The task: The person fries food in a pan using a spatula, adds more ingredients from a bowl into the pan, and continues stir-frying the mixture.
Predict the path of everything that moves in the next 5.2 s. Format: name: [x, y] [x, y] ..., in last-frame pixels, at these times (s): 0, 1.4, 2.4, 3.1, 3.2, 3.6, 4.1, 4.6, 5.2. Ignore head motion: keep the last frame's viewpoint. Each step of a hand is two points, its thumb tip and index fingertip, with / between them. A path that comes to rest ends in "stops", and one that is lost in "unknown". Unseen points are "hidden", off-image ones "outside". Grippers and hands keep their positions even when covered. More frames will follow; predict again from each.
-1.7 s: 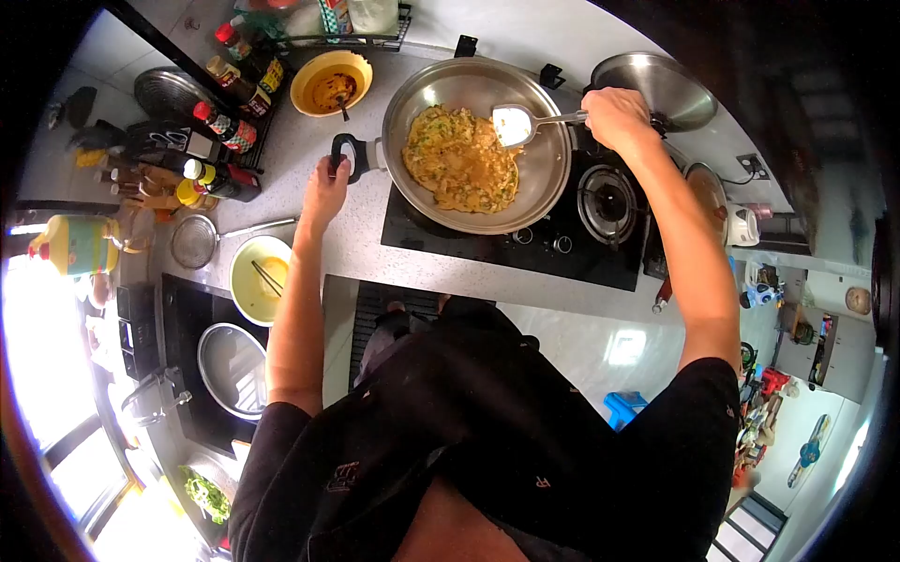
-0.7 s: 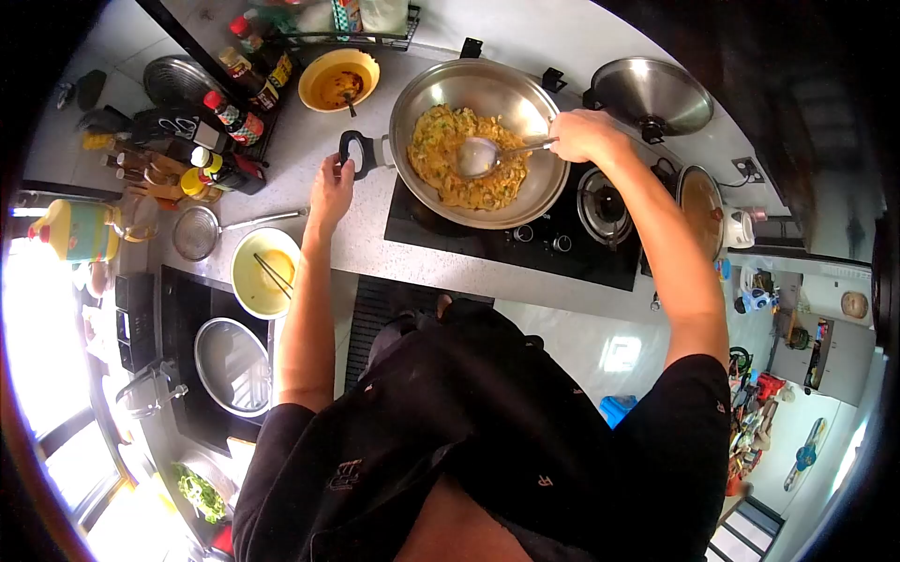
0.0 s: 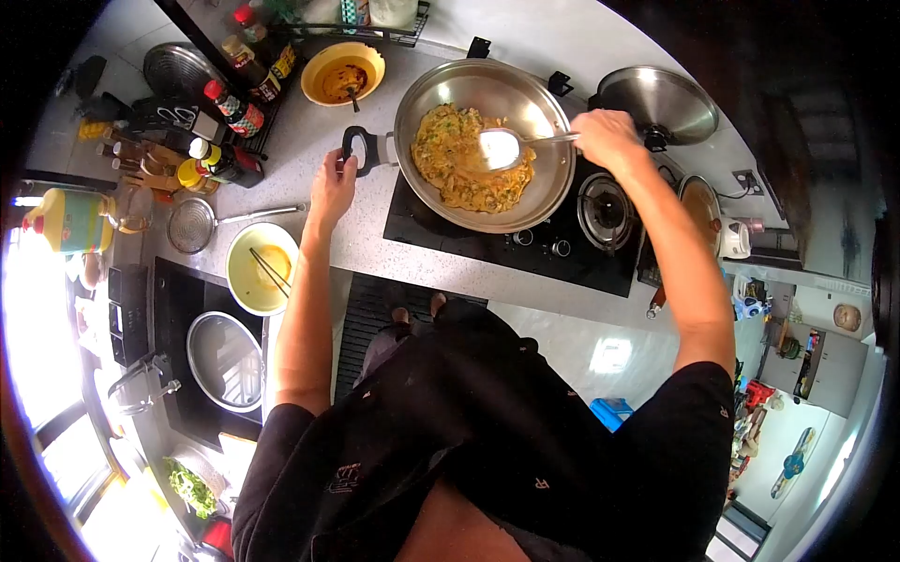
metal spatula: [522, 143] [513, 106] [522, 134] [463, 178] [480, 169] [522, 171] [580, 180] [560, 152] [509, 95]
left hand: [351, 160]/[343, 154] [350, 157]/[341, 152] [355, 152]/[347, 148] [508, 231]/[523, 239] [506, 235]/[516, 249] [509, 256]/[518, 255] [362, 149]/[341, 138] [356, 153]/[344, 134] [355, 155]/[344, 137]
right hand: [585, 139]/[589, 139] [576, 101]/[576, 99] [590, 140]/[595, 138] [509, 247]/[511, 234] [496, 251]/[499, 243] [546, 237]/[552, 213] [628, 177]/[624, 174] [628, 157]/[617, 157] [578, 85]/[571, 80]

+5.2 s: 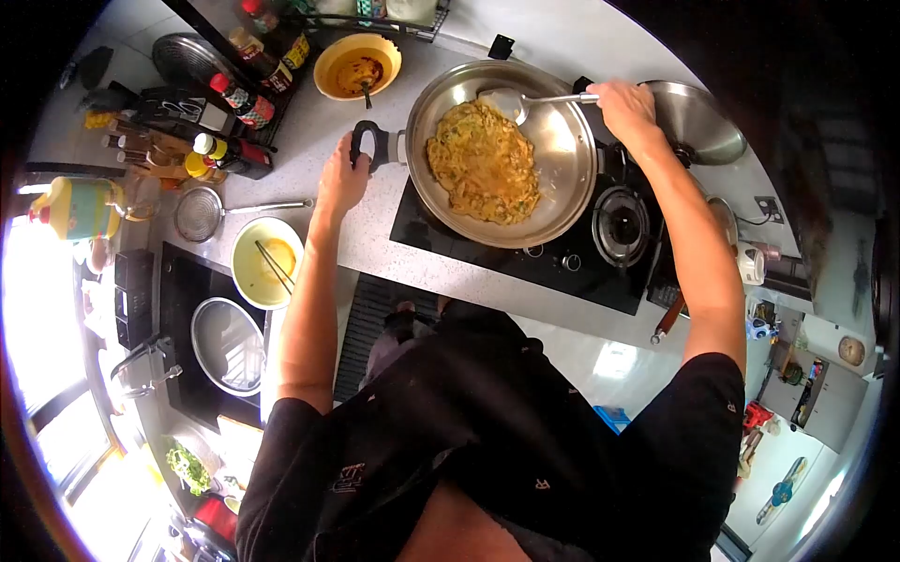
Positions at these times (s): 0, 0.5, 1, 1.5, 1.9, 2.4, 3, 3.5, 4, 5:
metal spatula: [529, 101] [533, 145] [523, 148] [556, 149] [575, 176] [522, 162] [464, 168] [454, 178] [517, 181] [544, 210]
left hand: [362, 156]/[352, 136] [365, 156]/[352, 137] [366, 159]/[354, 141] [359, 154]/[352, 138] [359, 153]/[352, 137] [366, 171]/[354, 155] [469, 232]/[466, 251] [456, 242]/[459, 262] [557, 263]/[566, 265] [365, 151]/[355, 128]
right hand: [603, 97]/[596, 91] [610, 156]/[601, 150] [599, 153]/[599, 156] [632, 168]/[625, 166] [651, 194]/[642, 188] [572, 238]/[582, 233] [521, 261]/[552, 237] [527, 259]/[540, 251] [558, 257]/[566, 247] [608, 230]/[611, 233]

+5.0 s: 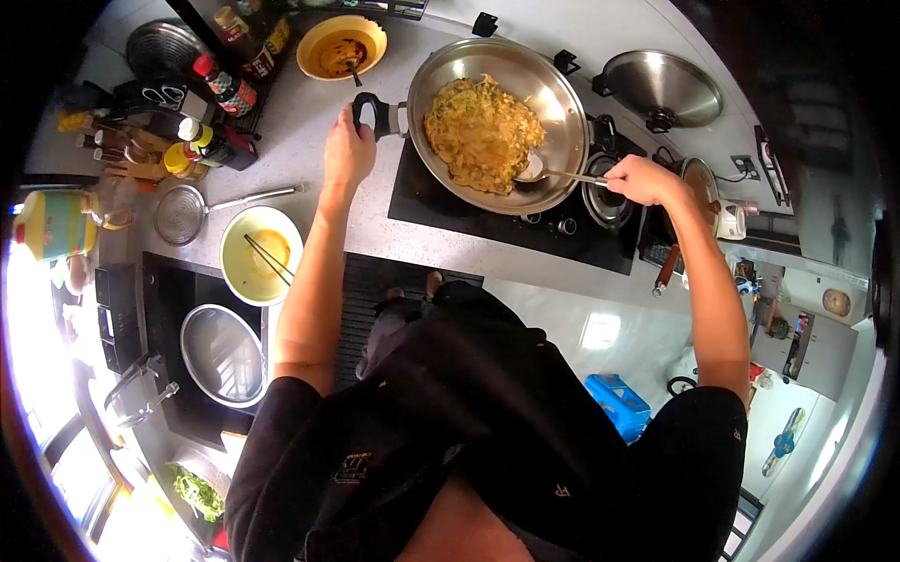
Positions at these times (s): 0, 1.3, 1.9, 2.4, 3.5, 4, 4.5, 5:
metal spatula: [547, 173] [518, 142] [538, 147] [588, 136] [506, 155] [552, 170] [565, 183] [557, 143]
right hand: [610, 187]/[612, 190] [568, 172]/[570, 174] [586, 169]/[589, 168] [633, 149]/[646, 146] [570, 169]/[575, 172] [613, 184]/[619, 185] [619, 186]/[624, 192] [608, 165]/[615, 164]

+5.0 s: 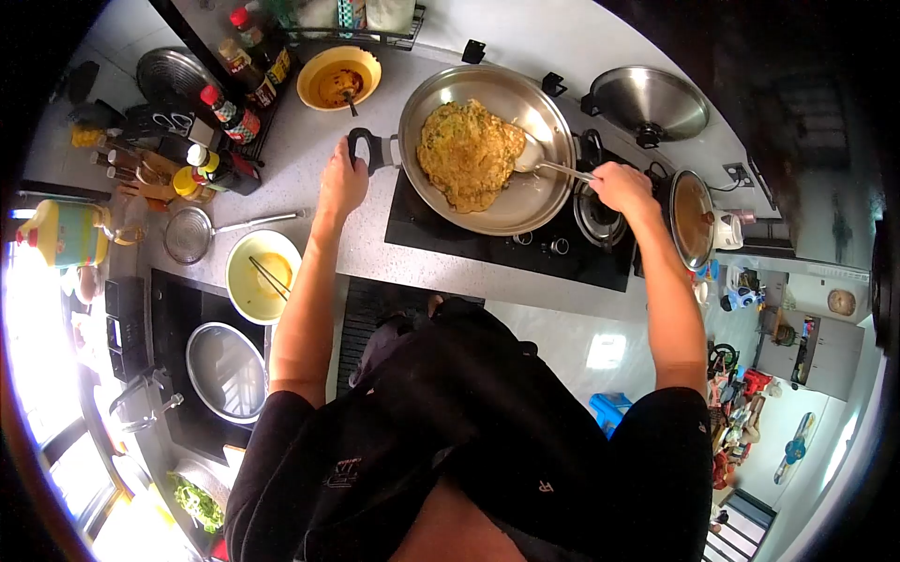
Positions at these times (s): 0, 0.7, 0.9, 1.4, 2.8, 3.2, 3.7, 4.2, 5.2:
metal spatula: [543, 164] [529, 107] [548, 105] [548, 99] [514, 209] [483, 216] [466, 209] [469, 193] [471, 189]
yellow vegetable omelette: [470, 152] [468, 152] [470, 152] [467, 154] [463, 156] [455, 161] [460, 159] [468, 150] [473, 140]
left hand: [357, 158]/[343, 137] [355, 159]/[341, 138] [354, 158]/[341, 137] [356, 159]/[341, 139] [361, 172]/[344, 157] [366, 183]/[347, 168] stops
right hand: [592, 183]/[600, 181] [590, 120]/[588, 115] [604, 114]/[603, 113] [611, 123]/[608, 117] [590, 208]/[596, 219] [537, 217]/[544, 237] [490, 229]/[505, 240] [473, 214]/[485, 229] [477, 202]/[478, 219]

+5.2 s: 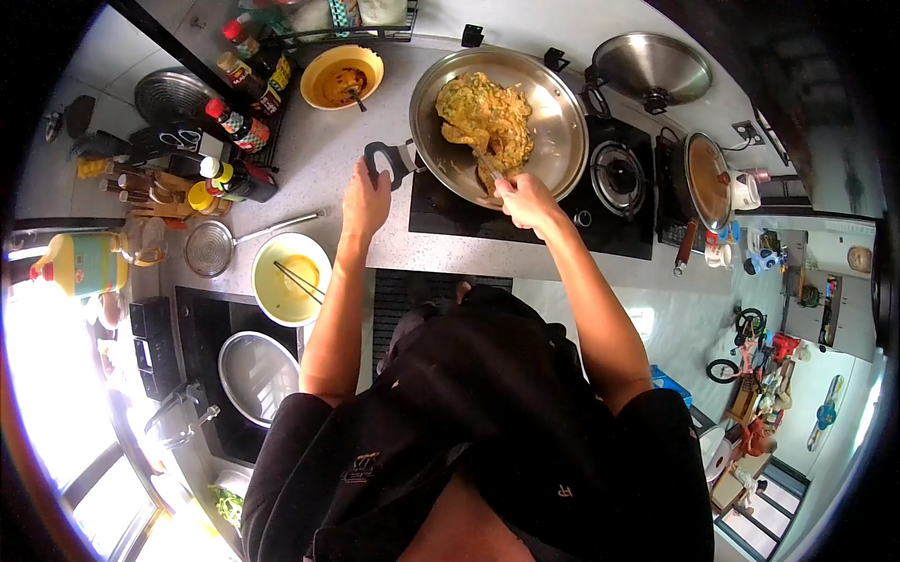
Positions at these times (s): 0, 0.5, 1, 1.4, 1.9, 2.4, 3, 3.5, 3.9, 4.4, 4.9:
metal spatula: [489, 169] [478, 197] [508, 132] [517, 117] [534, 134] [558, 162] [514, 133] [515, 134] [518, 139] [571, 140] [530, 99]
right hand: [497, 181]/[500, 198] [486, 194]/[467, 210] [560, 153]/[572, 162] [573, 133]/[582, 140] [592, 146]/[602, 152] [616, 164]/[627, 175] [561, 149]/[568, 158] [559, 152]/[564, 165] [563, 158]/[568, 172] [616, 148]/[630, 142] [584, 118]/[594, 123]

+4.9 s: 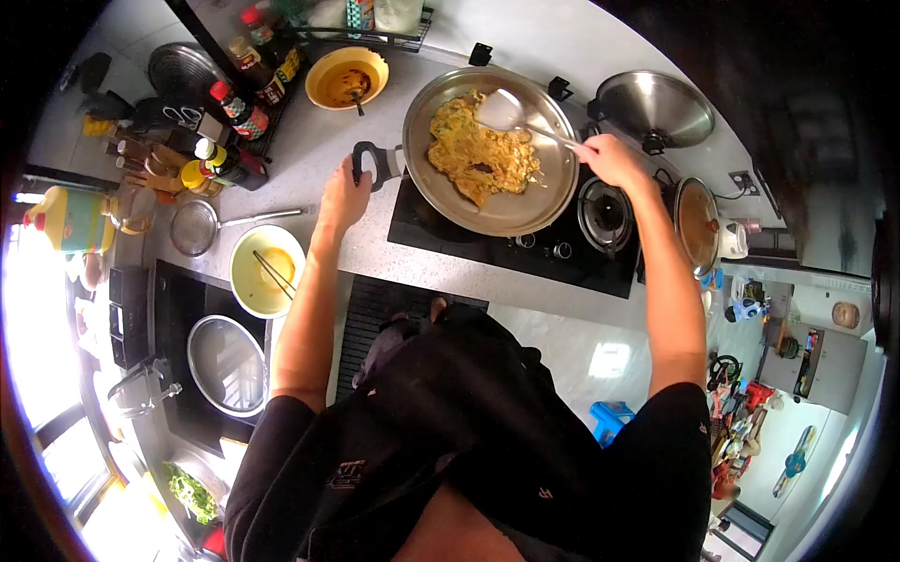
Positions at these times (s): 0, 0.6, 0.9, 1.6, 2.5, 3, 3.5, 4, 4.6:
metal spatula: [525, 125] [547, 175] [537, 178] [557, 178] [512, 159] [508, 154] [500, 171] [510, 174] [501, 152]
right hand: [575, 151]/[585, 157] [591, 185]/[606, 191] [585, 192]/[598, 200] [604, 197]/[616, 203] [574, 180]/[581, 187] [550, 185]/[555, 191] [542, 209]/[547, 209] [555, 203]/[558, 203] [557, 185]/[557, 175]

